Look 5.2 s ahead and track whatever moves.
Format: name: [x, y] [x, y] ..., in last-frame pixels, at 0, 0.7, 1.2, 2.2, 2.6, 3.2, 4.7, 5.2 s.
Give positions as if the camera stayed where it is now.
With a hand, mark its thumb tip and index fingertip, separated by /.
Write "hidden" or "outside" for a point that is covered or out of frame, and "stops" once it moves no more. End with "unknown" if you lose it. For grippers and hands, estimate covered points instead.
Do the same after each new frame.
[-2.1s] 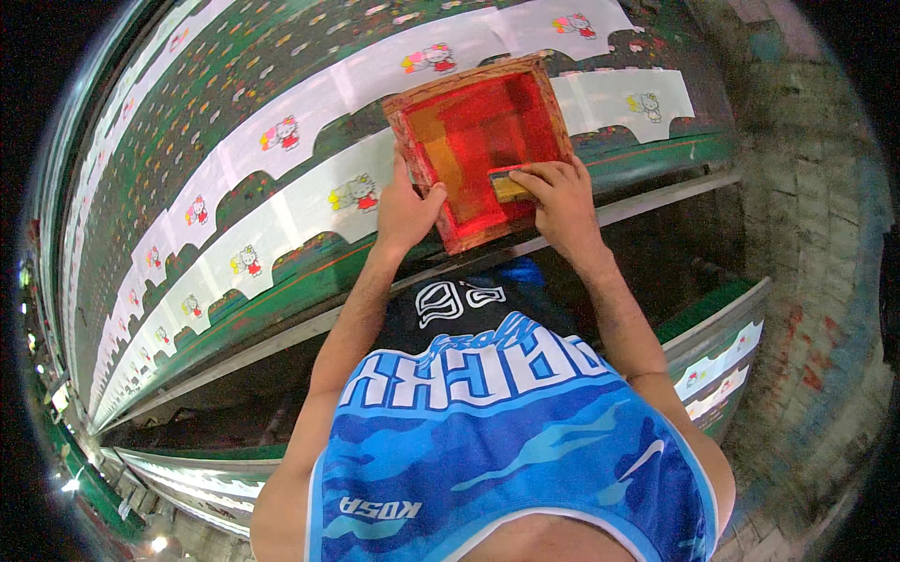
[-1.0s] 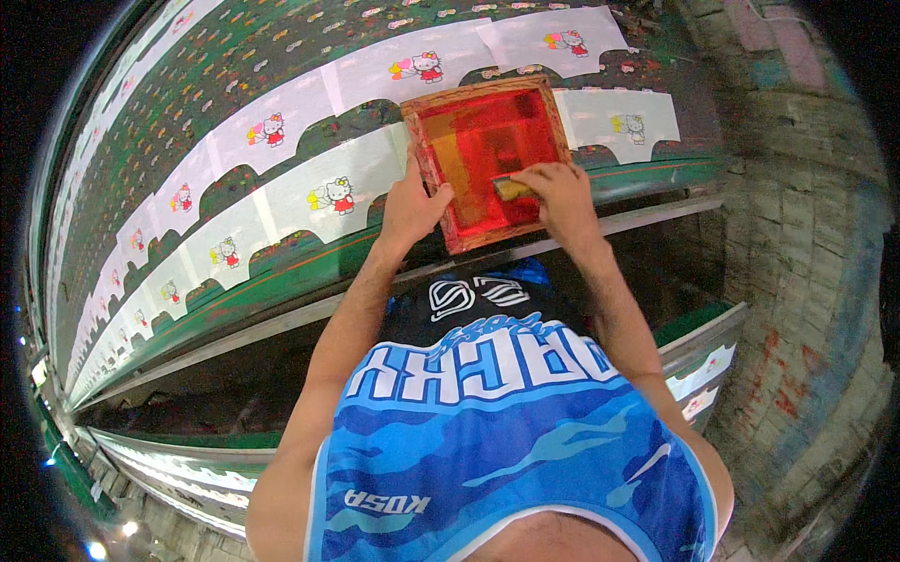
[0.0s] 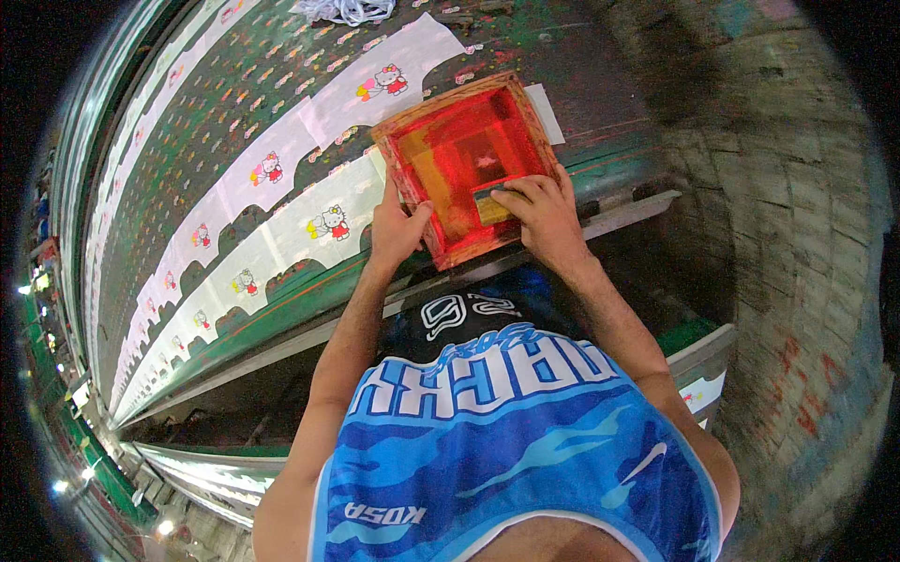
wooden printing screen with red ink: [467, 169] [480, 166] [478, 171] [564, 146] [619, 107] [694, 67] outside hidden
small yellow wooden squeegee: [498, 202] [488, 136] [512, 194] [600, 173] [654, 134] [719, 92] outside hidden
left hand: [428, 203]/[386, 157] [433, 199]/[395, 153] [437, 200]/[395, 157] [513, 194]/[449, 151] [574, 151]/[511, 99] [675, 97]/[618, 54] outside unknown
right hand: [526, 214]/[497, 194] [513, 143]/[488, 129] [536, 201]/[511, 177] [616, 180]/[610, 153] [667, 144]/[661, 119] [728, 101]/[721, 85] unknown

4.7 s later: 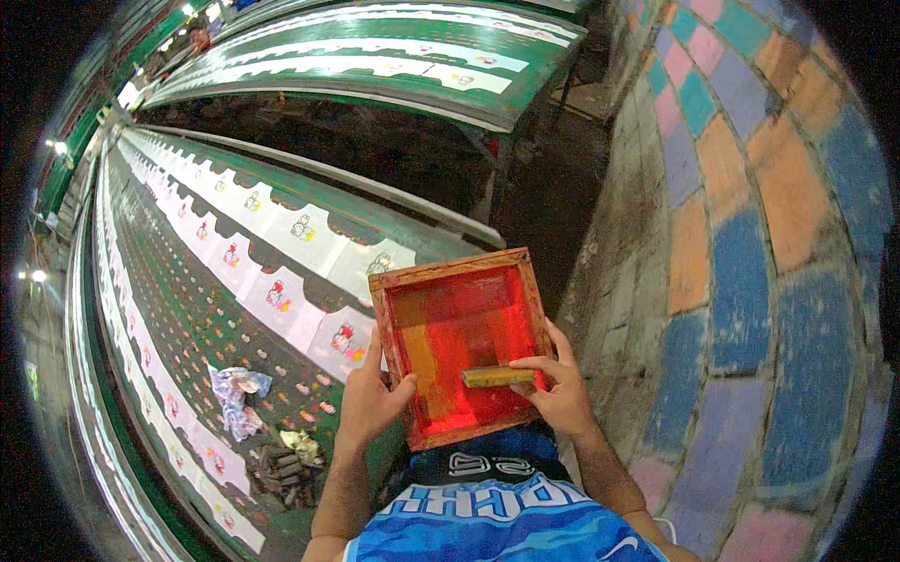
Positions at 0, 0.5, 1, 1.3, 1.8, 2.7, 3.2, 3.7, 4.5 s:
wooden printing screen with red ink: [461, 347] [556, 207] [528, 129] [469, 139] [444, 202] [394, 278] stops
small yellow wooden squeegee: [498, 377] [585, 228] [557, 140] [495, 135] [454, 177] [387, 245] [397, 241] [386, 248] [384, 238]
left hand: [411, 377]/[372, 318] [514, 230]/[473, 189] [504, 152]/[459, 136] [462, 172]/[410, 177] [483, 232]/[448, 271] [432, 285]/[426, 331] [435, 288]/[426, 327] [430, 284]/[423, 329] [430, 282]/[424, 322]
right hand: [511, 385]/[512, 362] [593, 237]/[593, 217] [569, 143]/[561, 130] [509, 132]/[494, 124] [461, 167]/[442, 171] [388, 234]/[374, 245] [390, 225]/[386, 240] [379, 236]/[378, 252] [381, 224]/[374, 240]

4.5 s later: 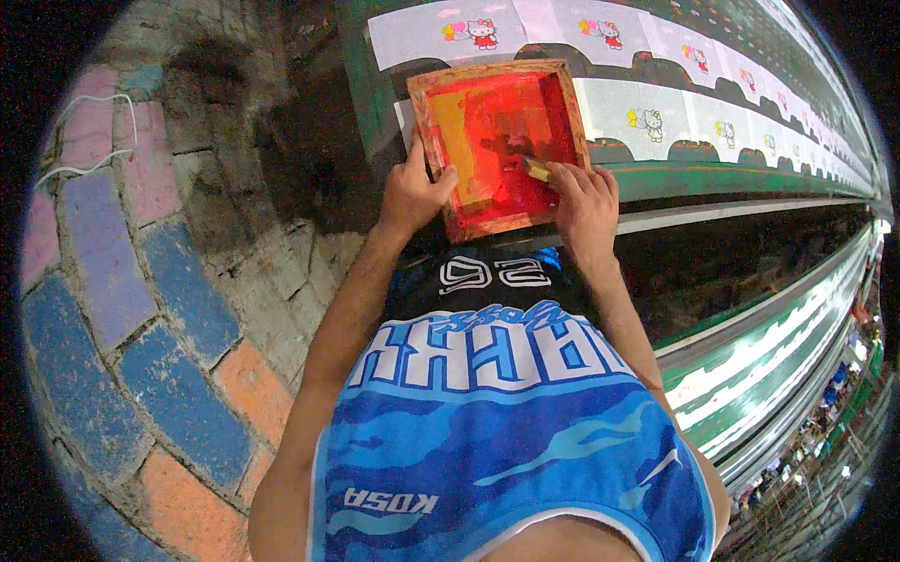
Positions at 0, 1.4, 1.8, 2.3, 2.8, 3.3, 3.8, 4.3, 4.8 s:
wooden printing screen with red ink: [499, 149] [495, 143] [519, 130] [623, 130] [615, 130] [619, 136] [630, 130] [699, 135] [692, 133]
small yellow wooden squeegee: [544, 173] [519, 180] [541, 170] [640, 167] [635, 171] [643, 136] [650, 163] [714, 168] [712, 154]
left hand: [451, 169]/[419, 124] [449, 160]/[417, 126] [466, 158]/[420, 108] [579, 146]/[548, 92] [566, 146]/[537, 95] [586, 150]/[545, 99] [590, 144]/[552, 93] [671, 147]/[647, 97] [661, 142]/[638, 93]
right hand: [563, 188]/[552, 161] [533, 201]/[517, 172] [559, 193]/[545, 163] [653, 182]/[643, 159] [647, 176]/[634, 156] [658, 143]/[643, 127] [667, 180]/[654, 156] [720, 185]/[716, 165] [718, 168]/[713, 148]

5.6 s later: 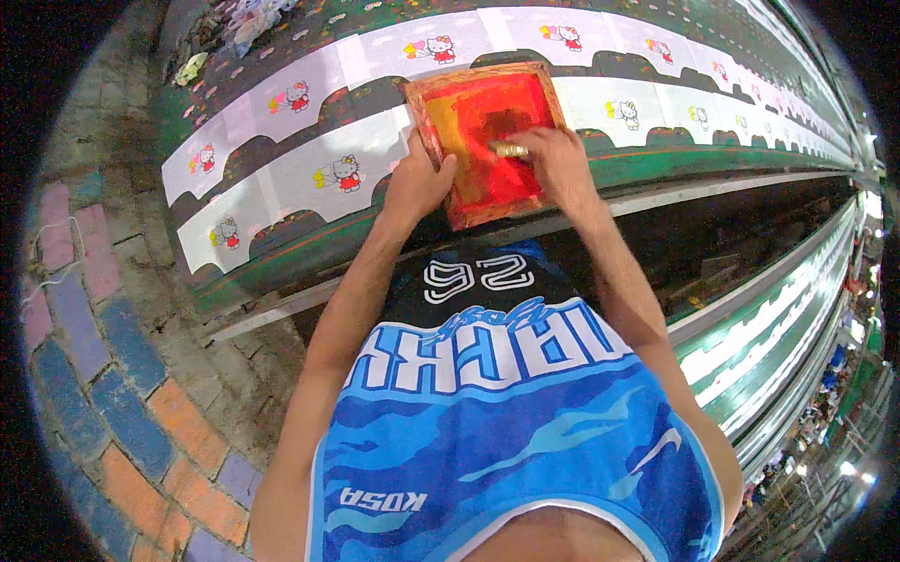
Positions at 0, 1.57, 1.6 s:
small yellow wooden squeegee: [515, 149] [533, 135] [531, 127]
left hand: [454, 159]/[413, 122] [467, 172]/[432, 124] [468, 172]/[433, 124]
right hand: [537, 150]/[513, 136] [550, 147]/[530, 133] [550, 138]/[529, 126]

